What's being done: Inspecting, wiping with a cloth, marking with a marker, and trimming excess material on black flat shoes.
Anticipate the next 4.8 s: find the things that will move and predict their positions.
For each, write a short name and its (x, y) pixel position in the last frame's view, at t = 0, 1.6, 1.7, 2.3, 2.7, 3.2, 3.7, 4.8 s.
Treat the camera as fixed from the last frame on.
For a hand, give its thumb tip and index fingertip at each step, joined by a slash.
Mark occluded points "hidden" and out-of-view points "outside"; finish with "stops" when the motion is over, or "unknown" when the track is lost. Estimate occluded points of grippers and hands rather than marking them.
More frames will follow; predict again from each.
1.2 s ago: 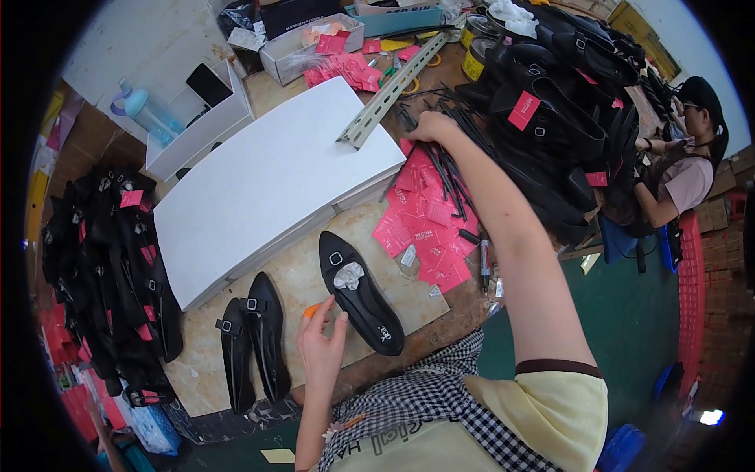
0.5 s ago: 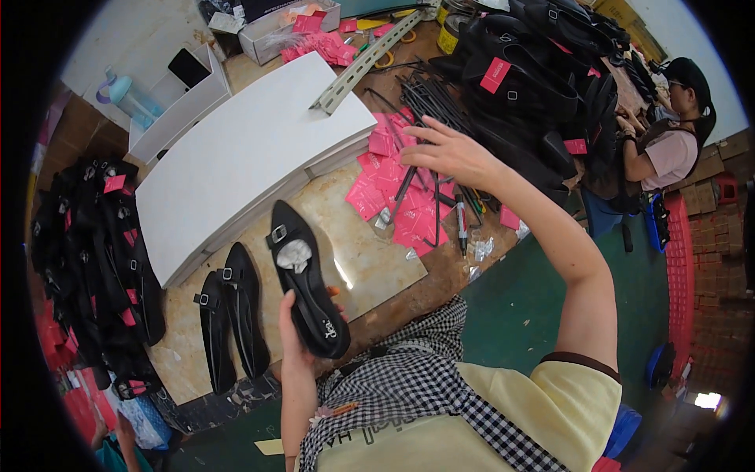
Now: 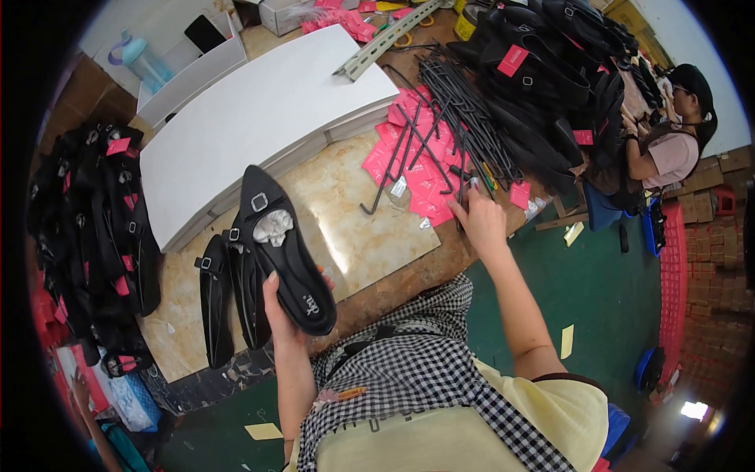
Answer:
black flat shoe with buckle: (248, 289) (262, 262) (259, 266) hidden hidden hidden hidden hidden
black flat shoe with buckle: (284, 251) (290, 297) (285, 303) hidden hidden hidden hidden hidden
black flat shoe with buckle: hidden hidden hidden hidden hidden (586, 31) (567, 25) (262, 288)
black flat shoe with buckle: hidden hidden hidden hidden hidden (593, 16) (576, 8) (319, 240)
left hand: (265, 271)/(305, 260) (266, 318)/(250, 311) (262, 320)/(246, 316) unknown
right hand: (458, 197)/(467, 199) (354, 263)/(343, 257) (354, 263)/(344, 257) (350, 270)/(341, 266) (529, 146)/(527, 132) (621, 74)/(619, 66) (597, 46)/(604, 34) (531, 59)/(522, 51)

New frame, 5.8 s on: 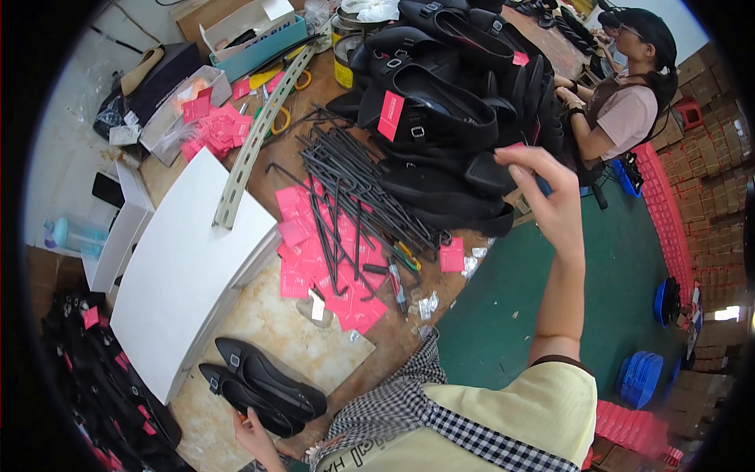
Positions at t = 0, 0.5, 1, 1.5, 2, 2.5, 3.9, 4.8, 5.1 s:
black flat shoe with buckle: (251, 401) (254, 395) (237, 407) stops
black flat shoe with buckle: (271, 378) (271, 378) (271, 378) (271, 378) (271, 378) (271, 378) (271, 378) (257, 376) (244, 398)
black flat shoe with buckle: (446, 201) (443, 199) (307, 356) (295, 397) (295, 397) (277, 353) (295, 360) (295, 360) (279, 358)
white tissue paper: hidden hidden hidden (220, 330) (294, 389) (274, 334) hidden (253, 354) (253, 354)
white tissue paper: hidden hidden hidden hidden hidden hidden (249, 379) (246, 367) (234, 385)
left hand: (249, 408)/(232, 405) (256, 409)/(232, 401) (306, 399)/(294, 393) (266, 386)/(258, 381) (253, 381)/(247, 357) (350, 384)/(339, 386) (276, 399)/(274, 390) (324, 403)/(311, 405) (164, 304)/(147, 296)
right hand: (507, 173)/(497, 156) (443, 199)/(449, 164) (326, 306)/(317, 288) (306, 334)/(296, 309) (303, 390)/(264, 363) (280, 347)/(258, 322) (266, 370)/(244, 349) (247, 348)/(233, 327) (291, 372)/(265, 350)

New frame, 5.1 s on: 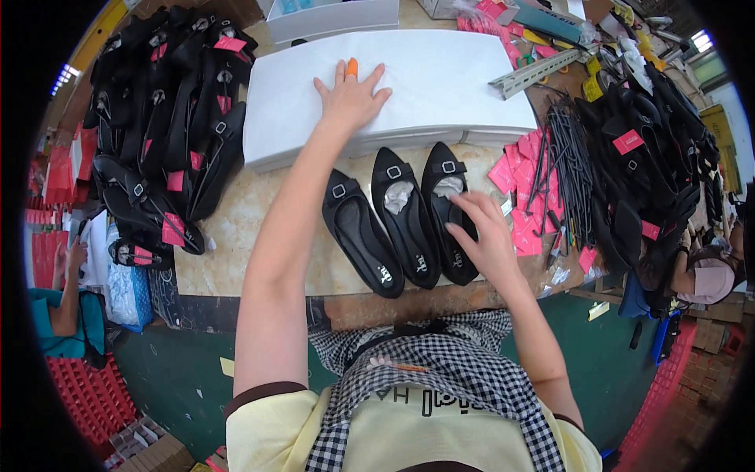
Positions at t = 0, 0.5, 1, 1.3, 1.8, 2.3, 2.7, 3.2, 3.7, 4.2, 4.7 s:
black flat shoe with buckle: (362, 234) (362, 234) (352, 217) (337, 205) (362, 231) (357, 233) (357, 201) (370, 219) (342, 249) (354, 251) (356, 253)
white tissue paper: (383, 88) (453, 276) (370, 234) (336, 221) (343, 206) (346, 203) (349, 173) (362, 184) (326, 216) (341, 216) (342, 214)
black plastic shoe stick: hidden hidden hidden hidden hidden (542, 188) (389, 219) (380, 209) (342, 252) (356, 258) (358, 263)
marker pen: (556, 245) (556, 245) (556, 245) (556, 245) (556, 245) (556, 245) (556, 245) (556, 245) (563, 236) (420, 218) (354, 206)
left hand: (387, 81)/(377, 61) (445, 263)/(439, 243) (413, 281)/(401, 267) (409, 281)/(397, 277) (339, 257)/(328, 237) (332, 243)/(329, 220) (344, 219)/(356, 205) (345, 240)/(379, 222) (320, 246)/(300, 210) (336, 219)/(331, 187) (336, 218)/(330, 187)
right hand: (452, 231)/(459, 194) (448, 248)/(424, 223) (384, 219)/(378, 210) (345, 232)/(339, 218) (510, 193)/(514, 186) (536, 214)/(542, 205) (419, 269)/(411, 239) (392, 241)/(394, 219) (558, 243)/(574, 229) (402, 209)/(397, 206) (346, 206)/(348, 199)

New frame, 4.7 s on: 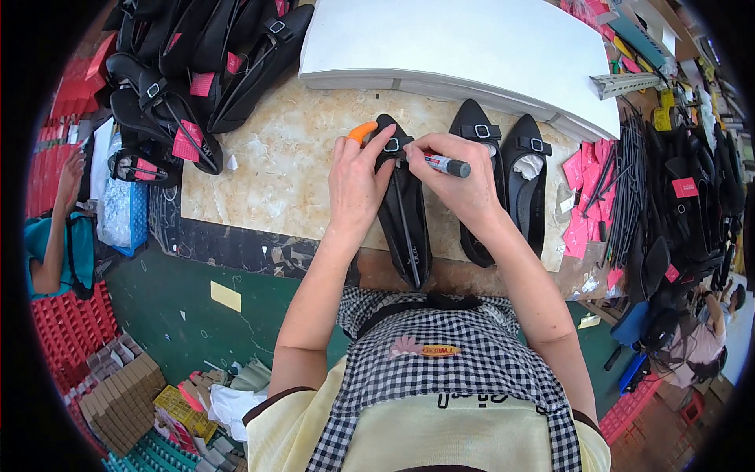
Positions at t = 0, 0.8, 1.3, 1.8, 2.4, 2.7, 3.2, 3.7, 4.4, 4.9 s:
black flat shoe with buckle: (403, 209) (372, 184) stops
black flat shoe with buckle: (479, 177) (479, 177) (462, 196) (465, 166) (471, 180) (459, 185) (459, 197) stops
black flat shoe with buckle: (525, 186) (525, 186) (525, 186) (525, 186) (525, 186) (525, 186) (522, 212) (487, 181) (485, 175) (532, 214)
white tissue paper: (527, 166) (527, 166) (527, 166) (527, 166) (527, 166) (527, 166) (532, 178) (492, 142) (492, 135) (529, 156)
white tissue paper: (484, 158) (484, 158) (456, 157) (456, 128) (455, 144) (456, 149) (444, 145) stops
white tissue paper: (398, 162) (370, 148) (352, 139) stops
black plastic shoe stick: (406, 222) (376, 195) (372, 195) stops
black plastic shoe stick: hidden hidden (600, 177) (580, 178) (517, 182) (449, 195) (438, 197) stops
black plastic shoe stick: hidden hidden hidden hidden hidden hidden (614, 154) (612, 174) (503, 187) (495, 212)
marker pen: (441, 163) (594, 259) (598, 272) stops
left hand: (387, 164)/(391, 127) (376, 138)/(374, 94) (430, 188)/(430, 169) (417, 163)/(457, 167) (424, 199)/(453, 179) (432, 184)/(434, 175) (499, 213)/(493, 179) (445, 176)/(483, 182) (438, 194)/(466, 182) (512, 221)/(509, 197)
right hand: (413, 155)/(416, 148) (572, 247)/(581, 258) (589, 196)/(595, 203) (561, 255)/(567, 227) (508, 217)/(516, 194) (562, 196)/(565, 178) (609, 169)/(611, 174) (605, 201)/(610, 193) (499, 224)/(510, 200) (605, 235)/(609, 239)

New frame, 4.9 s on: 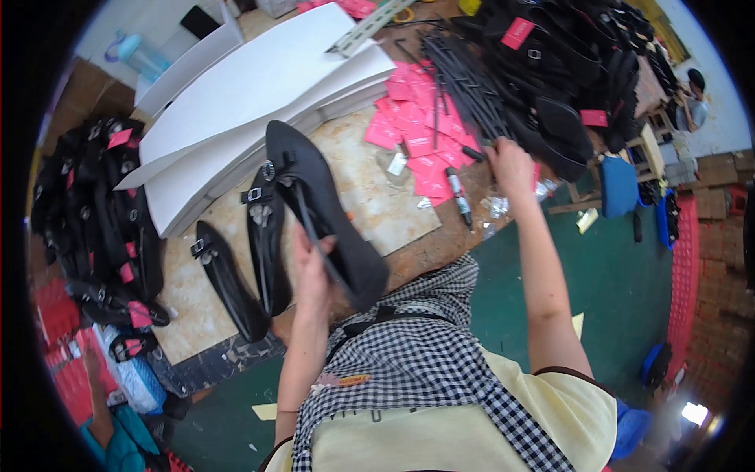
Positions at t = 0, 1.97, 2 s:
black flat shoe with buckle: (324, 216) (319, 272) (320, 271)
black plastic shoe stick: (314, 234) (298, 284) (299, 283)
green and yellow thread snips: (493, 159) (394, 195) (392, 198)
left hand: (326, 231)/(326, 210) (340, 264)/(369, 253) (343, 265)/(370, 253)
right hand: (491, 148)/(500, 147) (413, 221)/(383, 199) (413, 220)/(384, 196)

